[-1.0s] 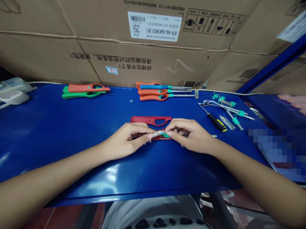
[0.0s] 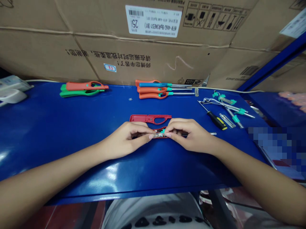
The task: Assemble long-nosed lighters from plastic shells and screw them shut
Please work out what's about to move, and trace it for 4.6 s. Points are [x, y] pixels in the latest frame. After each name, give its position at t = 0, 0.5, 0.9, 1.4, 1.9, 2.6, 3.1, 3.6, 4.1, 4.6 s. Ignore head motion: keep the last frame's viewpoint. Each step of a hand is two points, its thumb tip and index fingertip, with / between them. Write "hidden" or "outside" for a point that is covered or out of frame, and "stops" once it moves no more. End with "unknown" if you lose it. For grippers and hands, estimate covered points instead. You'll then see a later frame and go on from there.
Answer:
left hand: [155, 136]/[161, 137] [155, 137]/[161, 138] [156, 139]/[162, 138] [157, 138]/[162, 135] [156, 136]/[160, 130] stops
right hand: [167, 135]/[166, 137] [167, 135]/[166, 137] [167, 136]/[167, 140] [168, 134]/[167, 137] [166, 131]/[167, 133] [165, 132]/[166, 134] [166, 128]/[167, 129] [164, 131]/[166, 131] stops

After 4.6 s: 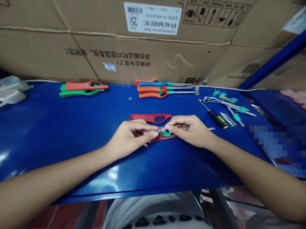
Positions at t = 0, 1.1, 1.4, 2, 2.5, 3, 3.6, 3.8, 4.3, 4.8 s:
small clear gas tank: [157, 131] [154, 131] [150, 133] [150, 135] [151, 136] stops
left hand: [159, 135]/[161, 129] [155, 134]/[159, 129] [152, 135]/[156, 133] [151, 138]/[154, 137] [151, 138]/[152, 138] [150, 138]/[153, 139] [151, 138]/[153, 139] [151, 139]/[153, 138] stops
right hand: [165, 130]/[165, 131] [167, 129]/[167, 130] [171, 125]/[167, 126] [171, 138]/[160, 134] [171, 149]/[157, 136] [171, 145]/[157, 131] [170, 150]/[156, 138] [170, 147]/[156, 137] [166, 141]/[161, 138] [166, 141]/[162, 138]

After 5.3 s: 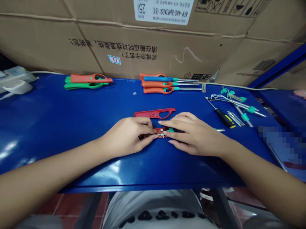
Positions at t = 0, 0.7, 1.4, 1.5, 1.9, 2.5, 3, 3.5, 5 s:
red lighter body with long metal nozzle: [162, 134] [162, 133] [169, 132] [169, 132] [170, 131] [170, 132] [170, 132] [170, 131] [164, 132]
left hand: [156, 136]/[157, 137] [156, 136]/[156, 136] [157, 139]/[161, 132] [158, 140]/[164, 134] [158, 139]/[167, 137] [158, 139]/[169, 138] [157, 139]/[169, 136] [156, 140]/[169, 136] [148, 120]/[152, 115]
right hand: [172, 141]/[165, 137] [172, 143]/[163, 134] [180, 135]/[178, 133] [180, 135]/[179, 135] [179, 135]/[178, 134] [178, 134]/[179, 135] [180, 133]/[179, 131] [181, 131]/[181, 130] [185, 115]/[172, 113]

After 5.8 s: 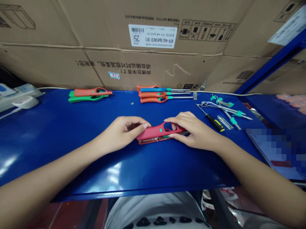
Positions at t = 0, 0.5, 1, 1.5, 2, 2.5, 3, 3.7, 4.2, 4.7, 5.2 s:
red lighter body with long metal nozzle: [159, 139] [159, 138] [158, 139] [158, 139] [158, 139] [157, 139] [157, 138] [160, 140] [158, 140] [159, 137] [162, 129]
red plastic shell cover: [158, 131] [157, 135] [156, 136] [156, 136] [156, 136] [156, 136] [157, 136] [159, 137] [157, 138] [159, 135] [161, 127]
left hand: [151, 127]/[151, 130] [151, 142]/[152, 136] [150, 143]/[152, 137] [148, 142]/[151, 137] [148, 143]/[150, 136] [148, 144]/[149, 137] [149, 142]/[149, 136] [156, 145]/[155, 141] [159, 147]/[161, 140] [156, 142]/[161, 136] [152, 135]/[155, 130]
right hand: [170, 136]/[164, 123] [169, 140]/[163, 131] [169, 140]/[163, 132] [168, 140]/[162, 132] [168, 139]/[162, 131] [167, 140]/[161, 131] [166, 140]/[162, 131] [169, 139]/[169, 138] [167, 141]/[164, 139] [168, 138]/[165, 135] [174, 130]/[176, 127]

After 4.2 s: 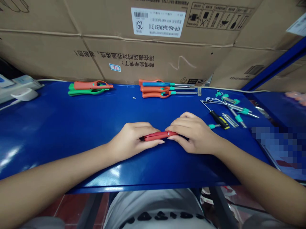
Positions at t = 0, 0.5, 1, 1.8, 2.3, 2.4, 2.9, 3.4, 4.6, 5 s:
red lighter body with long metal nozzle: [161, 136] [163, 133] [165, 125] [164, 129] [163, 133] [163, 131] [162, 124] [162, 124] [157, 131] [158, 134]
red plastic shell cover: [160, 134] [162, 131] [164, 122] [163, 127] [162, 132] [162, 129] [161, 122] [161, 122] [156, 129] [157, 132]
left hand: [161, 143]/[164, 137] [158, 138]/[164, 132] [154, 131]/[157, 125] [156, 134]/[159, 125] [159, 140]/[157, 134] [157, 137]/[156, 131] [151, 130]/[152, 125] [151, 129]/[154, 125] [155, 136]/[152, 139] [156, 139]/[152, 143]
right hand: [170, 137]/[167, 135] [171, 134]/[168, 131] [178, 126]/[179, 124] [177, 123]/[171, 124] [170, 136]/[165, 133] [171, 134]/[166, 130] [179, 126]/[177, 123] [177, 128]/[173, 117] [176, 129]/[172, 128] [176, 132]/[173, 133]

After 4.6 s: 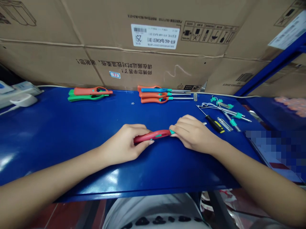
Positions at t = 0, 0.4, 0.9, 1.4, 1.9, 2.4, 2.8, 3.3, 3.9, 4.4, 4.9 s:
red lighter body with long metal nozzle: [155, 135] [156, 138] [158, 128] [159, 127] [161, 126] [160, 126] [161, 127] [163, 135] [166, 134] [165, 134] [161, 135]
red plastic shell cover: [154, 134] [155, 136] hidden hidden hidden [159, 128] [160, 129] hidden hidden hidden hidden
black and yellow screwdriver: [214, 123] [214, 123] [214, 123] [214, 123] [214, 123] [214, 123] [214, 123] [214, 123] [202, 110] [186, 109] [147, 110]
left hand: [153, 140]/[151, 143] [154, 144]/[150, 147] [151, 134]/[153, 125] [150, 133]/[151, 124] [152, 132]/[151, 123] [152, 126]/[151, 123] [153, 128]/[153, 128] [157, 141]/[159, 130] [152, 138]/[155, 131] [151, 138]/[154, 131] [150, 140]/[151, 134]
right hand: [173, 133]/[170, 132] [174, 137]/[170, 137] [177, 127]/[175, 125] [179, 126]/[178, 125] [179, 126]/[179, 125] [176, 127]/[176, 126] [177, 128]/[178, 127] [171, 129]/[175, 135] [196, 117]/[200, 114] [189, 116]/[190, 116] [153, 111]/[156, 113]

